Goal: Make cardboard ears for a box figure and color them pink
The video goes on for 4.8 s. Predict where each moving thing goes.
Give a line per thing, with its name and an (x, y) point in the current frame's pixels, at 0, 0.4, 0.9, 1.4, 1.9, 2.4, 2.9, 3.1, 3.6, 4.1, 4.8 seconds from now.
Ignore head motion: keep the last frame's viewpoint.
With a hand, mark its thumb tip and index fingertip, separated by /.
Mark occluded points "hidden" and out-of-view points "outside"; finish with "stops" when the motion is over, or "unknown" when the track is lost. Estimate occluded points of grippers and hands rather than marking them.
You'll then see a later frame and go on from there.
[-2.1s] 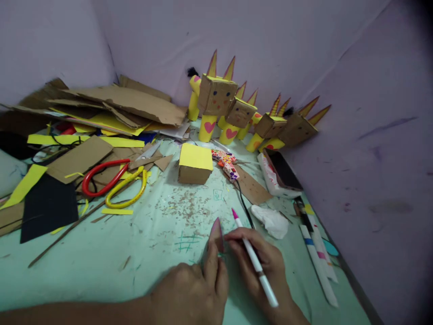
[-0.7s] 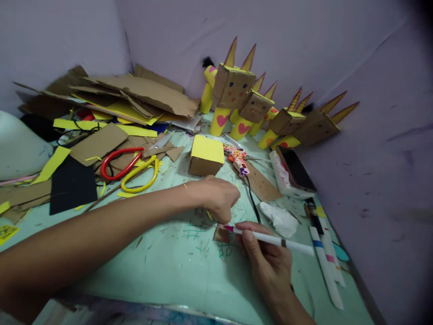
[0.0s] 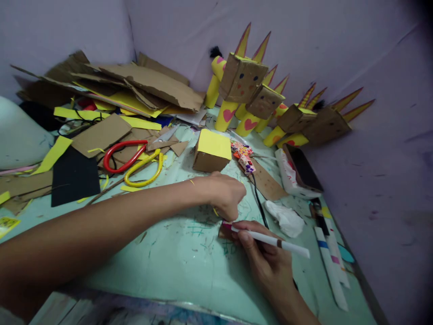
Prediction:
white marker with pink tip: (267, 239) (269, 239) (269, 239) (271, 240) (271, 244) (267, 244) (270, 247) (268, 244) (268, 243) (267, 244) (291, 237)
right hand: (240, 233)/(232, 228) (242, 233)/(233, 228) (242, 233)/(234, 228) (241, 234)/(233, 229) (240, 239)/(232, 235) (239, 240)/(230, 237) (240, 241)/(232, 239) (239, 240)/(231, 238) (240, 238)/(231, 234) (239, 239)/(230, 237) (266, 226)/(253, 223)

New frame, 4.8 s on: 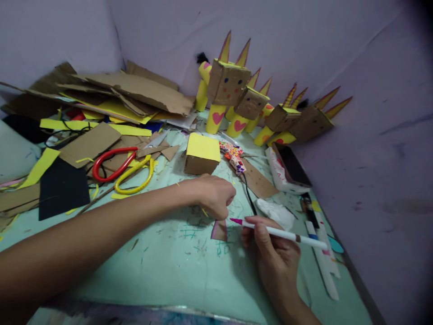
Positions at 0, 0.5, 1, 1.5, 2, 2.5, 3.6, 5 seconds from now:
white marker with pink tip: (280, 233) (286, 224) (266, 214) (261, 213) (262, 213) (261, 213) stops
pink-edged cardboard ear: (219, 229) (224, 221) (220, 224) stops
left hand: (223, 219)/(226, 207) (211, 253)/(228, 230) (205, 269)/(222, 244) (209, 277)/(219, 252) (210, 275)/(219, 253) (207, 278)/(221, 252) (197, 277)/(218, 253) (198, 277)/(218, 254)
right hand: (256, 224)/(244, 222) (267, 214)/(253, 214) (250, 208)/(241, 211) (244, 209)/(236, 209) (245, 208)/(236, 212) (245, 209)/(235, 210) (244, 209)/(236, 210) (244, 213)/(237, 223)

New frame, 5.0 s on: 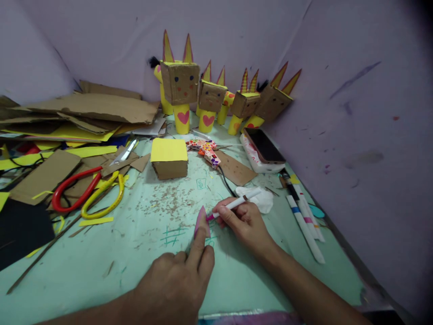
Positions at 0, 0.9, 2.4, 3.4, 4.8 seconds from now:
white marker with pink tip: (233, 205) (233, 210) (233, 216) (233, 211) (232, 216)
right hand: (218, 207)/(215, 218) (218, 214)/(215, 223) (219, 219)/(216, 234) (219, 215)/(219, 229) (217, 219)/(212, 233)

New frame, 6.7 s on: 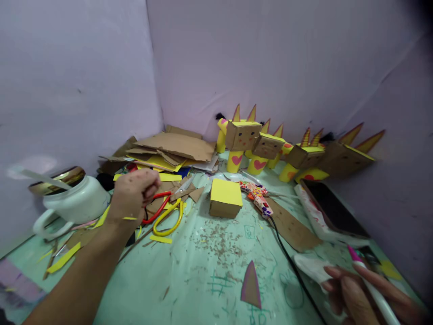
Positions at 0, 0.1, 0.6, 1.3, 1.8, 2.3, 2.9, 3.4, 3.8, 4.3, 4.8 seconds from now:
white marker with pink tip: hidden hidden hidden (296, 286) (319, 306) (324, 307) outside outside outside outside outside
pink-edged cardboard ear: (251, 286) (251, 286) (251, 286) (258, 256) stops
plain brown cardboard ear: (196, 194) (196, 194) (208, 217) (242, 280) (247, 300) (246, 305) (223, 232) (223, 229) outside (262, 323) (262, 309)
thin yellow paper scrap: hidden hidden hidden (226, 264) (254, 322) (254, 322) outside outside stops
left hand: (162, 174)/(161, 186) (177, 184)/(178, 188) (193, 199)/(197, 198) (239, 268)/(226, 284) (234, 278)/(214, 297) (235, 308)/(232, 308) (221, 243)/(221, 253) (222, 238)/(217, 253) (259, 311)/outside outside outside

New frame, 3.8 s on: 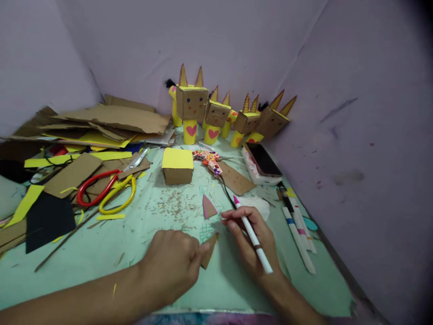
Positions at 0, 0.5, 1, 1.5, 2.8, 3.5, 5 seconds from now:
white marker with pink tip: (252, 236) (234, 268) (232, 263) (269, 220) (233, 223) (233, 218) (235, 215)
plain brown cardboard ear: (208, 250) (205, 250) (207, 241) (207, 239) (207, 243) stops
left hand: (204, 243)/(190, 266) (191, 261)/(195, 265) (191, 267)/(208, 253) (189, 277)/(211, 251) (204, 285)/(209, 251) (206, 284)/(210, 249) (206, 280)/(211, 255)
right hand: (231, 221)/(234, 217) (214, 269)/(220, 249) (216, 251)/(215, 248) (241, 216)/(228, 213) (212, 229)/(209, 235) (212, 223)/(210, 229) (215, 216)/(214, 222)

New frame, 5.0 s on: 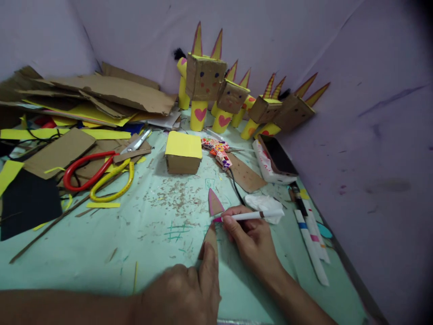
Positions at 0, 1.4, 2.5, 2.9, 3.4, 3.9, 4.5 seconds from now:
left hand: (209, 284)/(216, 256) (214, 284)/(219, 253) (208, 293)/(217, 263) (207, 286)/(213, 261) (208, 289)/(215, 261) (208, 287)/(215, 256) (209, 285)/(214, 258)
right hand: (224, 215)/(222, 221) (226, 218)/(223, 225) (227, 216)/(224, 220) (226, 219)/(224, 226) stops

